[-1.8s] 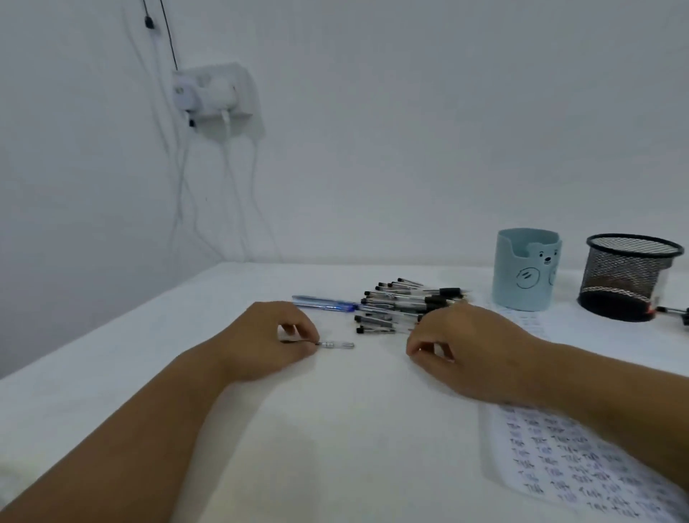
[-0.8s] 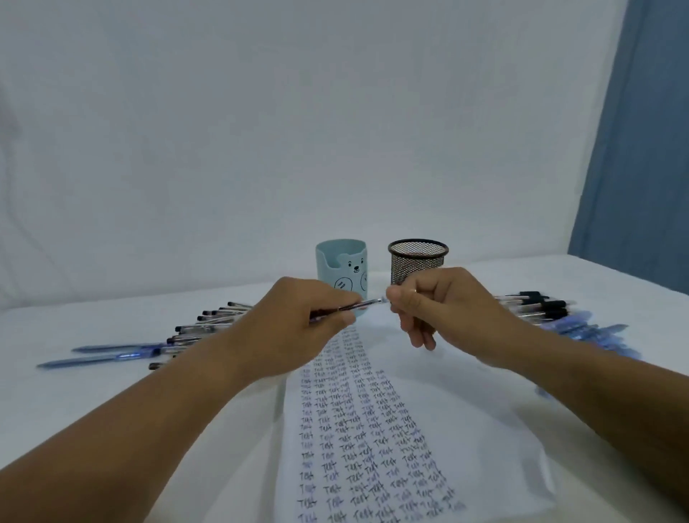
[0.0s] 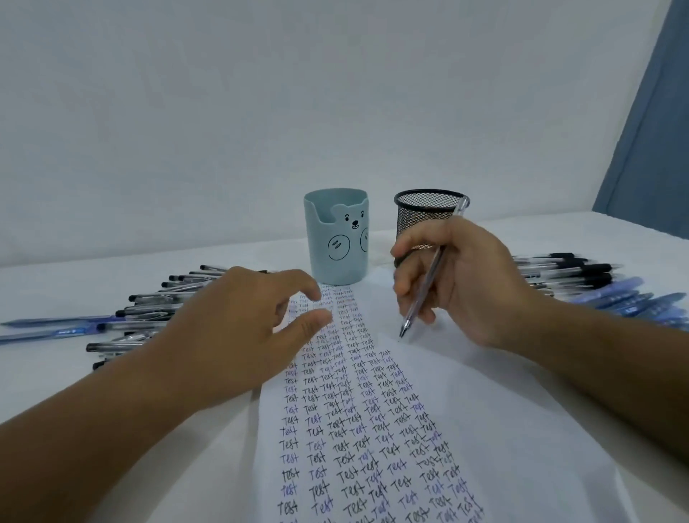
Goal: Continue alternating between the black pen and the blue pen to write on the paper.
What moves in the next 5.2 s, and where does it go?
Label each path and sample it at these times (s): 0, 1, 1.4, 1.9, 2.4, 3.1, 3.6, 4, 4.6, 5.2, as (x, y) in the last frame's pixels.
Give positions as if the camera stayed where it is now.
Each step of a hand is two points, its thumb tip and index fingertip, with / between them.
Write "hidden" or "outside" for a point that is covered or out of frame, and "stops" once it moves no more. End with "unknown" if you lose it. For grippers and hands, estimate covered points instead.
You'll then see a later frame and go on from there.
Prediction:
clear capped pen with blue ink: (433, 269) (425, 278) (425, 278) (427, 278) (430, 275) (440, 262) (412, 283) (451, 237) (613, 317) (616, 330)
left hand: (331, 309)/(326, 301) (332, 342)/(324, 347) (331, 341)/(324, 348) (334, 342)/(323, 349) (332, 340)/(322, 348) (324, 314)/(343, 248) (337, 315)/(348, 256) (365, 294)/(343, 246) (408, 364)/(403, 341) (362, 332)/(357, 328)
right hand: (421, 233)/(401, 258) (373, 309)/(407, 317) (369, 309)/(406, 319) (375, 309)/(417, 309) (382, 308)/(417, 307) (392, 215)/(384, 281) (384, 227)/(360, 284) (397, 196)/(374, 233) (602, 300)/(585, 305) (391, 299)/(380, 303)

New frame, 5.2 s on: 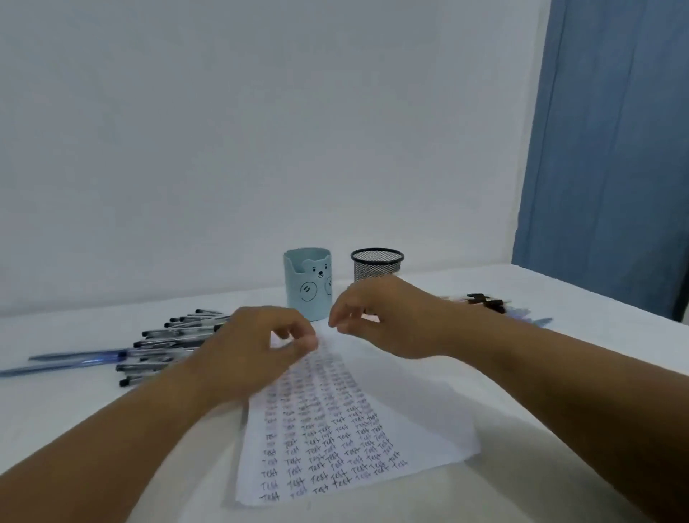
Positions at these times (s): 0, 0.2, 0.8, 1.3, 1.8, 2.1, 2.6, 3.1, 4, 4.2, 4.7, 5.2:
black pen with clear barrel: hidden hidden (179, 361) (198, 351) (252, 328) (274, 298) (304, 311) (351, 298) (345, 301) stops
left hand: (320, 345)/(317, 343) (226, 355)/(233, 348) (200, 358)/(216, 351) (223, 344)/(228, 343) (263, 323)/(264, 319) (227, 279)/(264, 295) (254, 288)/(273, 289) (291, 369)/(290, 361) stops
right hand: (340, 322)/(333, 326) (286, 349)/(283, 351) (283, 368)/(275, 368) (281, 355)/(269, 345) (281, 322)/(282, 324) (314, 298)/(310, 302) (320, 315)/(317, 315) (315, 323)/(337, 326) (324, 332)/(342, 338) (325, 332)/(345, 337) (326, 331)/(347, 334) (323, 326)/(347, 334)

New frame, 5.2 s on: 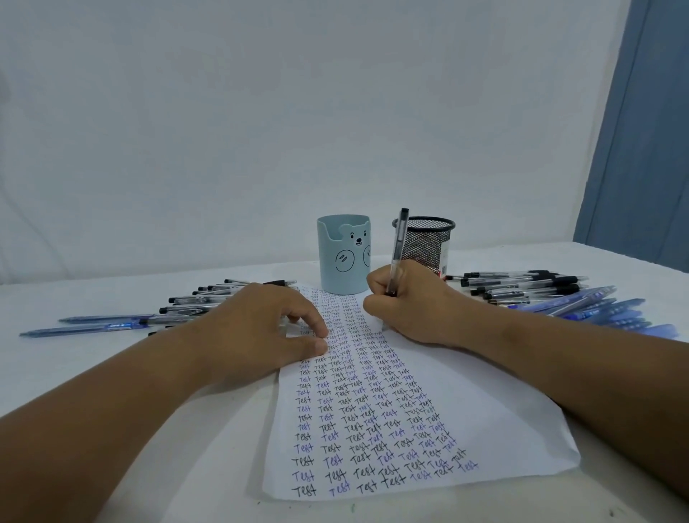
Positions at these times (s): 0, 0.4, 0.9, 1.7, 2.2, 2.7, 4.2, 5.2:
black pen with clear barrel: (395, 266) (387, 239) (379, 253) (525, 276) stops
blue pen: (107, 319) (107, 319) (107, 319) hidden hidden (106, 321) (331, 265) (406, 265)
left hand: (330, 342)/(330, 333) (327, 338)/(328, 335) (331, 330)/(334, 330) (334, 327)/(339, 320) (152, 281)/(177, 279) (105, 325)/(123, 315) (308, 289)/(316, 318) (341, 343)/(336, 321)
right hand: (366, 297)/(396, 306) (371, 237)/(377, 247) (370, 259)/(382, 259) (496, 268)/(475, 260) (283, 352)/(268, 344) (274, 363)/(257, 356) (363, 218)/(333, 239) (350, 307)/(384, 307)

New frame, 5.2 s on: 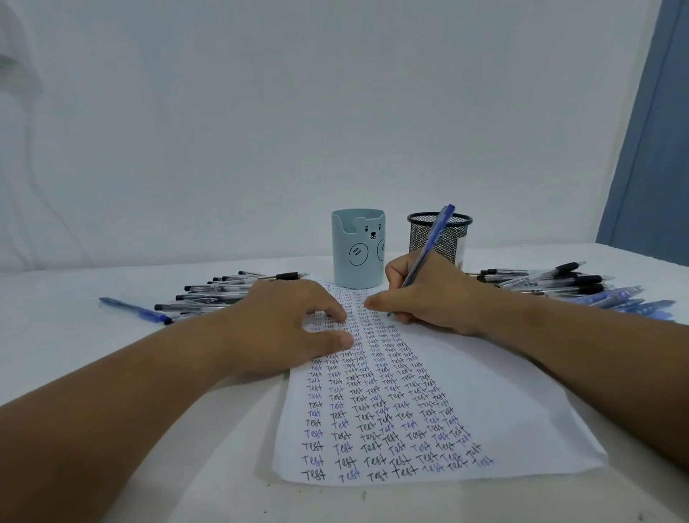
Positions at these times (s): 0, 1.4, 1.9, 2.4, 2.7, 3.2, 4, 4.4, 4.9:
blue pen: (422, 259) (419, 260) (429, 253) (439, 230) (445, 221) (585, 244) (577, 278) (572, 301) (572, 301)
left hand: (353, 335)/(348, 314) (353, 333)/(349, 314) (357, 336)/(352, 315) (356, 337)/(350, 316) (356, 333)/(348, 314) (364, 313)/(351, 314) (326, 286)/(324, 294) (247, 316)/(252, 305) (240, 322)/(242, 305)
right hand: (364, 300)/(398, 301) (378, 306)/(405, 301) (372, 295)/(407, 297) (401, 216)/(406, 235) (397, 217)/(408, 239) (524, 267)/(502, 254) (465, 278)/(450, 282) (332, 329)/(327, 328) (337, 335)/(330, 335)

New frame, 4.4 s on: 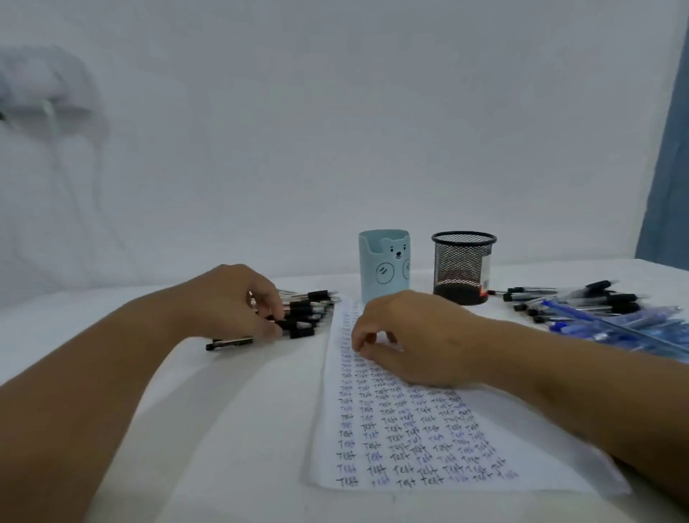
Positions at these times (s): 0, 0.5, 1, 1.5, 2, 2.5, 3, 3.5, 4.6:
black pen with clear barrel: (258, 327) (252, 330) (318, 248) (372, 275) (452, 265) (439, 279) (437, 282) (437, 281) (454, 264)
left hand: (280, 332)/(284, 322) (273, 337)/(275, 322) (299, 236)/(293, 234) (364, 291)/(353, 294) (369, 327)/(366, 304) (370, 351)/(365, 338) stops
right hand: (358, 345)/(352, 344) (362, 351)/(356, 351) (380, 268)/(364, 277) (417, 234)/(381, 249) (420, 270)/(436, 269) (401, 313)/(422, 314) (398, 314)/(424, 316) (402, 315)/(429, 312) (408, 254)/(436, 293)

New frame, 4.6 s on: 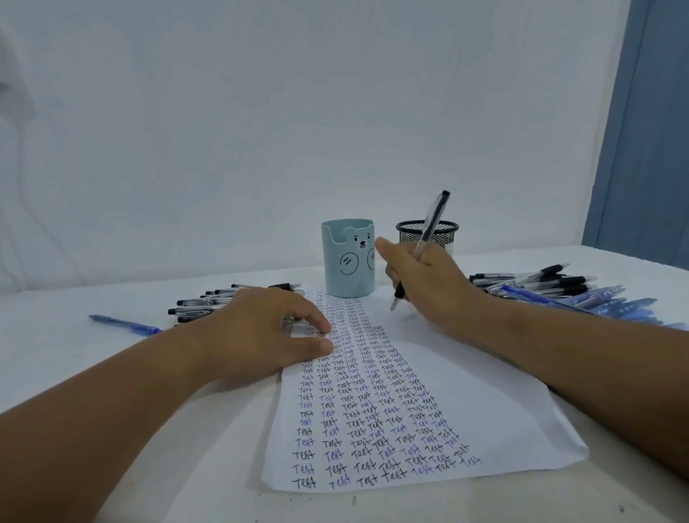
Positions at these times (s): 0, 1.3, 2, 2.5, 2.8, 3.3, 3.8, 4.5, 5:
blue pen: (547, 301) (547, 301) (547, 301) (568, 284) (574, 295) (574, 295) hidden hidden hidden
black pen with clear barrel: (421, 250) (490, 249) (522, 271) (522, 271) (522, 271) (522, 271) hidden hidden hidden
black pen with clear barrel: hidden hidden hidden hidden hidden hidden (216, 332) (285, 227) (390, 253)
left hand: (335, 343)/(333, 328) (355, 332)/(353, 319) (366, 330)/(361, 312) (360, 345)/(365, 320) (361, 334)/(360, 317) (246, 294)/(254, 293) (189, 350)/(184, 338) (240, 215)/(246, 218) (331, 302)/(332, 282)
right hand: (374, 241)/(403, 280) (487, 252)/(473, 253) (509, 262)/(504, 258) (535, 290)/(519, 281) (533, 290)/(514, 284) (329, 327)/(317, 320) (299, 352)/(290, 354) (314, 276)/(307, 245) (361, 250)/(388, 272)

